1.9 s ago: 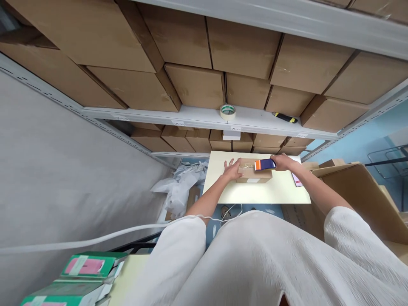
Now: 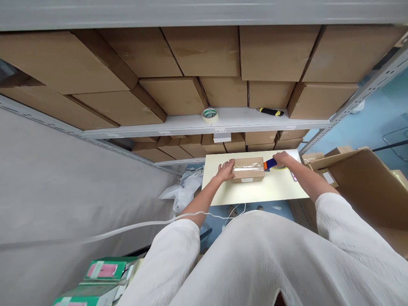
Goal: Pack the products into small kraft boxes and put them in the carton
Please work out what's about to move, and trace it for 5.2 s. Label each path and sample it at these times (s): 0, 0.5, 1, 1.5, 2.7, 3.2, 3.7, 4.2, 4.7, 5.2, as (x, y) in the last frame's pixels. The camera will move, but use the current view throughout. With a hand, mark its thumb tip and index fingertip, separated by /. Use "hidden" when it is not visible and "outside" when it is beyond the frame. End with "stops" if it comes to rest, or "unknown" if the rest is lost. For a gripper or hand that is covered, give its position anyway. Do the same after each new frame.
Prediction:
orange and blue tape dispenser: (271, 163) (274, 166) (276, 150) (241, 117) (241, 114) stops
left hand: (235, 176)/(235, 158) (235, 176)/(235, 158) (235, 176)/(235, 158) (235, 177)/(235, 159) (234, 178)/(240, 168) (248, 177)/(254, 168) (280, 170)/(283, 163) (282, 167)/(283, 161) (280, 167)/(280, 163) (284, 155)/(283, 154)
right hand: (278, 168)/(276, 163) (278, 175)/(278, 170) (282, 149)/(279, 153) (246, 122)/(245, 115) (251, 177)/(254, 165) (277, 174)/(284, 169) (298, 163)/(297, 161) (286, 156)/(285, 155) (283, 155)/(284, 155) (289, 152)/(288, 153)

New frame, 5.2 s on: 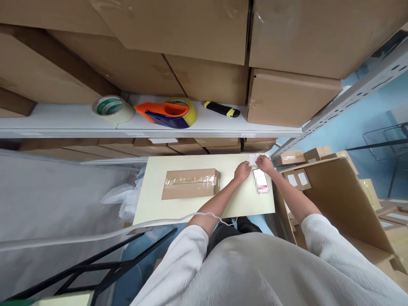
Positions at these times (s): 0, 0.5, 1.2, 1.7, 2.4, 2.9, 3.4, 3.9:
white adhesive label: (252, 159) (256, 159) (249, 156) (235, 154) (230, 162) (200, 177) (187, 187) (189, 186)
white label backing sheet: (253, 160) (257, 160) (262, 159) (260, 161) stops
left hand: (250, 166)/(250, 164) (252, 164)/(254, 166) (237, 159)/(240, 160) (232, 158)/(234, 160) (227, 166)/(226, 155) (183, 182)/(181, 165) (169, 196)/(169, 183) (170, 191)/(171, 184)
right hand: (258, 162)/(257, 162) (262, 161)/(261, 161) (273, 163)/(269, 160) (276, 167)/(271, 162) (251, 171)/(250, 167) (216, 182)/(215, 181) (197, 192)/(203, 189) (201, 189)/(201, 185)

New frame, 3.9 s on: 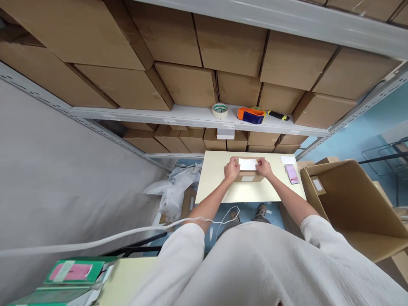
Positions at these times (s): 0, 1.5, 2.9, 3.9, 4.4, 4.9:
small taped kraft box: (248, 170) (249, 169) (354, 199) (345, 204) (326, 205) (315, 204)
white adhesive label: (248, 164) (249, 167) (357, 199) (348, 203) (328, 204) (316, 203)
left hand: (238, 165)/(238, 161) (243, 174)/(239, 163) (336, 200)/(347, 190) (332, 200)/(337, 200) (314, 201)/(318, 201) (309, 202)/(310, 202)
right hand: (258, 166)/(257, 163) (252, 174)/(259, 161) (351, 216)/(372, 201) (340, 214)/(355, 210) (321, 212)/(333, 209) (309, 210)/(314, 209)

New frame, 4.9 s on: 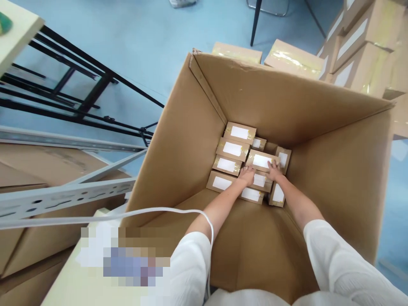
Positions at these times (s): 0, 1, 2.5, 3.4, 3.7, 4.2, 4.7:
small taped kraft box: (262, 162) (278, 198) hidden hidden hidden hidden hidden
white adhesive label: (262, 161) (278, 196) hidden hidden hidden hidden hidden
left hand: (253, 178)/(256, 171) (261, 213)/(269, 189) outside outside outside outside outside
right hand: (264, 175)/(268, 162) (326, 195)/(321, 179) outside outside outside outside outside

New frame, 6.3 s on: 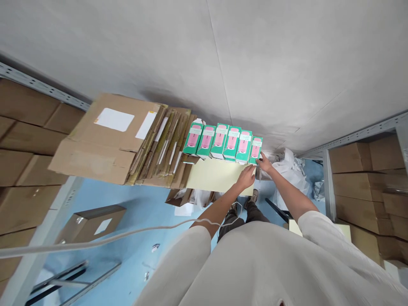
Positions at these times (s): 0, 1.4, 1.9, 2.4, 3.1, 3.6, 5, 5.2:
green and pink product box: (256, 150) (309, 230) (321, 281) (328, 277) (330, 263) (336, 271) (341, 264) (340, 266)
right hand: (255, 159)/(257, 151) (303, 240)/(307, 239) (314, 291)/(316, 283) (317, 291)/(322, 283) (314, 272)/(323, 267) (330, 283)/(331, 278) (351, 273)/(356, 268) (341, 271)/(352, 266)

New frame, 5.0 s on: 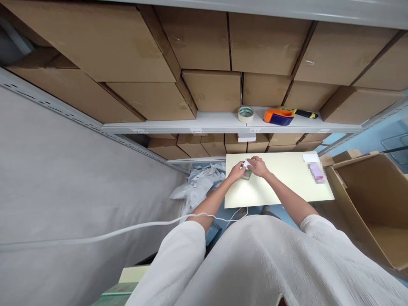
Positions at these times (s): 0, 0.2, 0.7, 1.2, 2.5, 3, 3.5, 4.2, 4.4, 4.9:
right hand: (249, 166)/(246, 160) (249, 173)/(245, 164) (247, 178)/(245, 167) (252, 161)/(250, 159) (257, 167)/(250, 162) (256, 167)/(250, 166) (249, 172)/(250, 171) (246, 172)/(247, 165) (247, 173)/(248, 165) (253, 160)/(256, 153)

